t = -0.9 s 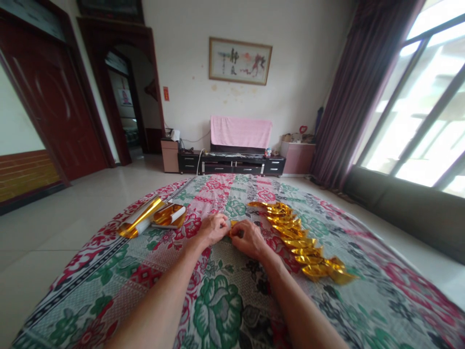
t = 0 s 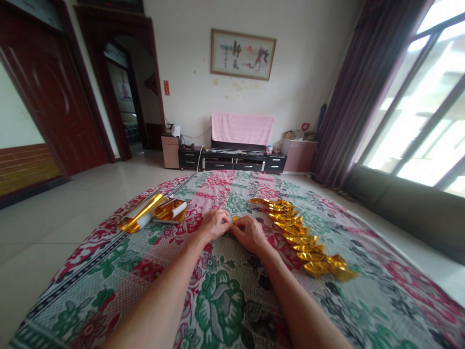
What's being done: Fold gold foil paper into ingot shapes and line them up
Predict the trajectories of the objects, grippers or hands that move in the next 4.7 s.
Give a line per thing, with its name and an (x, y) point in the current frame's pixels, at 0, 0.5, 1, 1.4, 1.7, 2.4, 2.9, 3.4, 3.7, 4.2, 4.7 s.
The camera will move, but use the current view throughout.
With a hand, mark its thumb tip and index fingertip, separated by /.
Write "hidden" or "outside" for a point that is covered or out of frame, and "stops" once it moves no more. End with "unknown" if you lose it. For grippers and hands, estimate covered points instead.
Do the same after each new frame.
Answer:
left hand: (227, 224)/(228, 227) (229, 224)/(229, 226) (229, 224)/(229, 226) (229, 224)/(229, 225) (225, 222)/(231, 220) (226, 225)/(232, 220) (222, 219)/(231, 214) (224, 217)/(225, 215) stops

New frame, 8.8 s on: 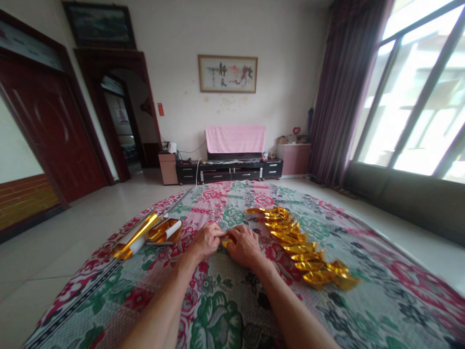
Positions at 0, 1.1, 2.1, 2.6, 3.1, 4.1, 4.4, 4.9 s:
left hand: (216, 237)/(228, 236) (223, 233)/(228, 233) (225, 229)/(226, 233) (224, 234)/(225, 232) (218, 235)/(223, 233) (219, 237)/(219, 240) (221, 236)/(220, 240) (223, 230)/(224, 231)
right hand: (229, 244)/(226, 237) (229, 243)/(225, 241) (230, 243)/(225, 242) (230, 242)/(225, 242) (230, 242)/(225, 241) (229, 244)/(230, 241) (229, 243)/(230, 236) (238, 234)/(236, 226)

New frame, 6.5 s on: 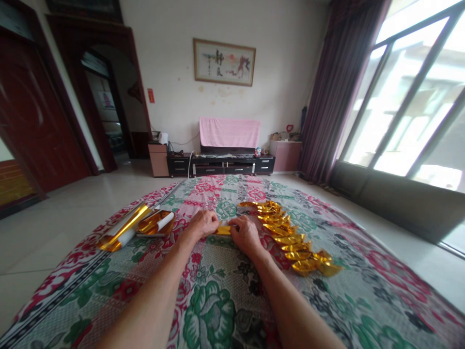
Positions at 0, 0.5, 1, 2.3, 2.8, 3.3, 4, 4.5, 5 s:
left hand: (216, 223)/(217, 225) (218, 226)/(221, 228) (218, 226)/(222, 227) (220, 225)/(223, 225) (220, 228)/(224, 229) (219, 232)/(225, 231) (219, 233)/(224, 232) (216, 233)/(224, 233) (220, 238)/(224, 233)
right hand: (234, 227)/(228, 225) (232, 227)/(228, 231) (232, 228)/(227, 232) (234, 228)/(226, 234) (230, 228)/(226, 233) (227, 231)/(222, 235) (227, 235)/(218, 235) (225, 237)/(219, 234) (225, 242)/(219, 240)

